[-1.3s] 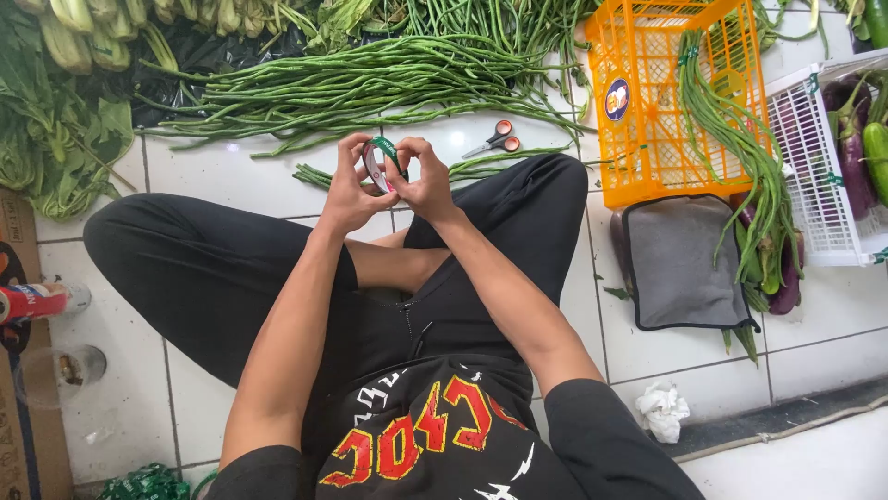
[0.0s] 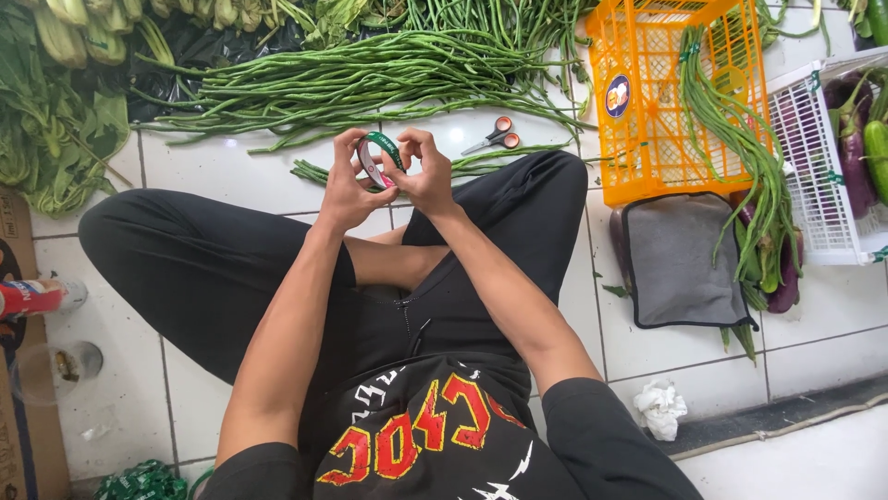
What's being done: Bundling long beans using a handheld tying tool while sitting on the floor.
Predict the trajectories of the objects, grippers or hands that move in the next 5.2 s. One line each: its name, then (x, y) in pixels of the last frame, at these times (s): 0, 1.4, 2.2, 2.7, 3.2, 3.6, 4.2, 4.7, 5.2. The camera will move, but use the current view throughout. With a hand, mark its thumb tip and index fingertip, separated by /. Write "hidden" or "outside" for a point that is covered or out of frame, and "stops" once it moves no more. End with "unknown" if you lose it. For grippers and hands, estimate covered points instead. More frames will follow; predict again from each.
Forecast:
right hand: (380, 155)/(399, 137) (382, 156)/(396, 126) (397, 154)/(399, 122) (396, 158)/(400, 119) (391, 148)/(404, 135) (400, 145)/(413, 111) (389, 157)/(395, 128) (390, 149)/(397, 133) (386, 161)/(387, 128)

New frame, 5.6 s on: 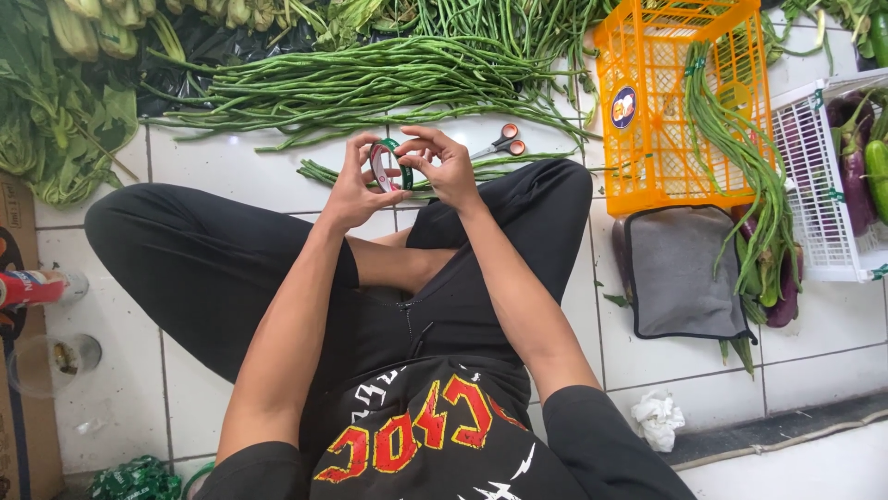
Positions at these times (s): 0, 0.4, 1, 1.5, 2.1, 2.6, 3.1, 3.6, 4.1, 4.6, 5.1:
left hand: (410, 194)/(378, 138) (410, 200)/(381, 142) (407, 198)/(384, 146) (411, 198)/(384, 142) (410, 198)/(385, 138) (412, 196)/(387, 138) (411, 197)/(387, 136) (408, 196)/(392, 133) (406, 194)/(394, 133) (412, 200)/(397, 142) (412, 196)/(390, 139)
right hand: (397, 160)/(400, 130) (398, 162)/(402, 133) (398, 155)/(401, 132) (401, 159)/(406, 126) (402, 160)/(403, 151) (409, 144)/(411, 147) (406, 164)/(406, 143) (401, 161)/(401, 149) (398, 159)/(398, 154) (399, 155)/(401, 158) (412, 139)/(408, 130)

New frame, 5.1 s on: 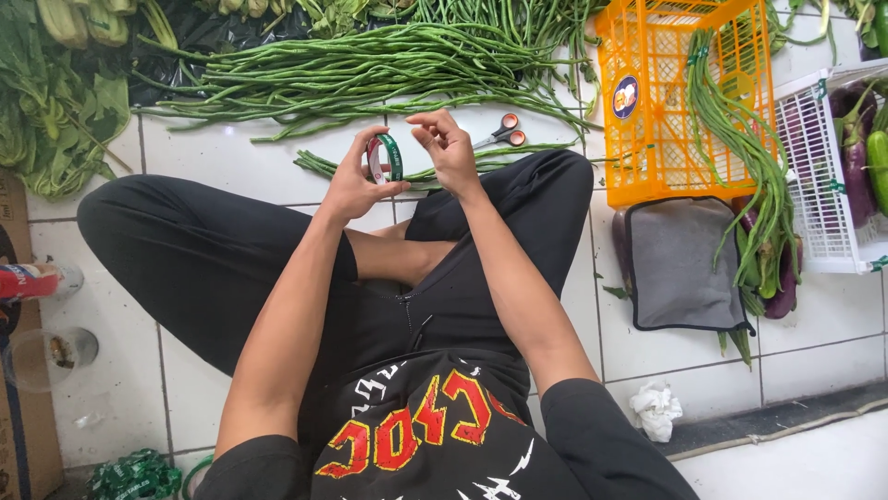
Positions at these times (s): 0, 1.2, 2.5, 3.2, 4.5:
right hand: (410, 129)/(405, 120) (399, 138)/(401, 115) (398, 156)/(400, 150) (395, 162)/(405, 125) (387, 157)/(394, 115)

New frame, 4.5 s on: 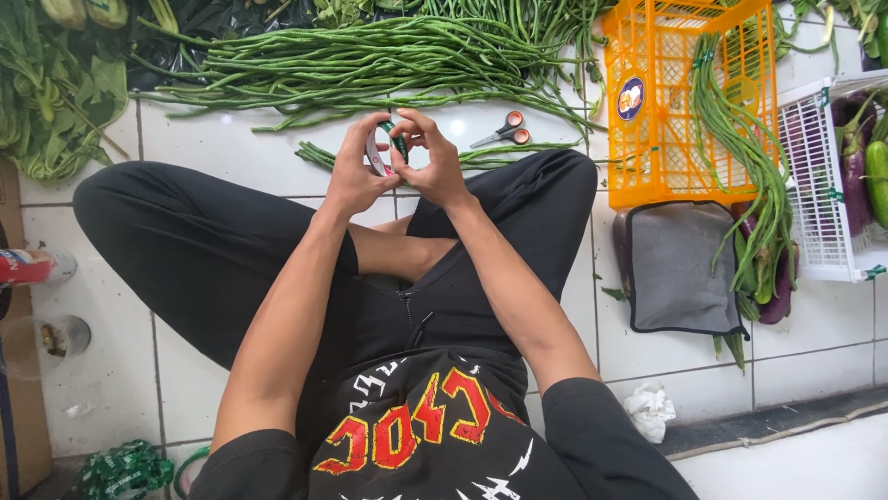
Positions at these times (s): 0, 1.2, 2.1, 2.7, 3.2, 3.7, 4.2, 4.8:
green tape roll: (387, 149) (388, 152) (388, 149) (392, 157) (385, 164) (391, 153) (380, 142) (349, 122)
left hand: (402, 171)/(385, 113) (401, 175)/(385, 118) (410, 177)/(391, 118) (412, 187)/(395, 126) (404, 187)/(386, 142) (416, 186)/(395, 122) (409, 171)/(379, 109) (378, 161)/(338, 84)
right hand: (392, 152)/(401, 110) (393, 150)/(397, 110) (385, 151)/(410, 107) (396, 150)/(399, 140) (425, 117)/(426, 117) (426, 119)/(428, 106) (419, 125)/(421, 100) (351, 187)/(342, 169)

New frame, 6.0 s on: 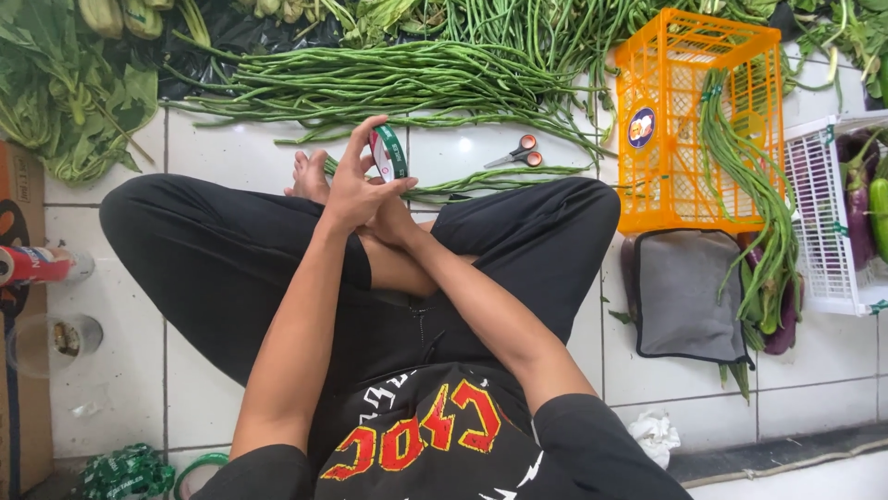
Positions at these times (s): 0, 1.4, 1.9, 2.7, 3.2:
green tape roll: (388, 153) (374, 170) (373, 168) (374, 168) (369, 158)
left hand: (419, 184)/(386, 115) (371, 191)/(394, 138) (374, 188)/(397, 142) (381, 189)/(398, 134) (378, 173)/(374, 117)
right hand: (352, 207)/(348, 188) (409, 152)/(408, 131) (419, 154)/(420, 129) (432, 142)/(428, 122) (422, 147)/(415, 124)

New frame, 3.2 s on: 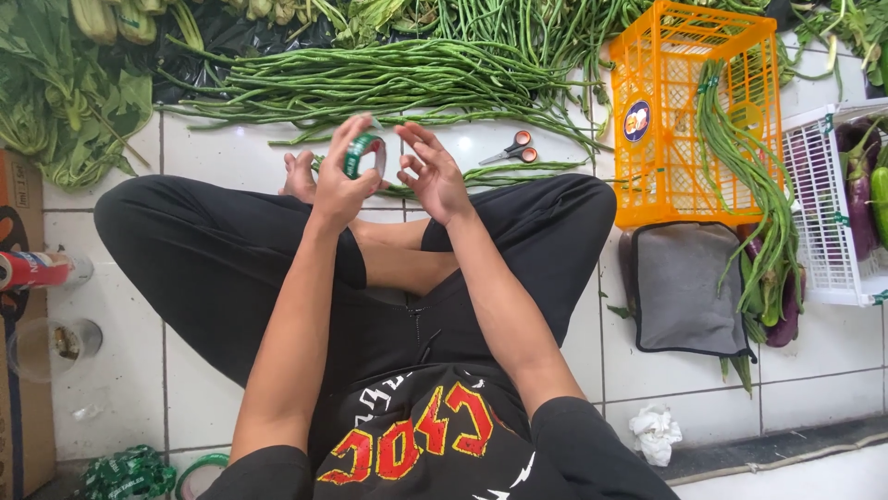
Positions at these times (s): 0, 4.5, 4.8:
green tape roll: (365, 157) (411, 194) (411, 194)
right hand: (418, 145)/(410, 122) (391, 179)/(392, 172) (389, 181)/(390, 174)

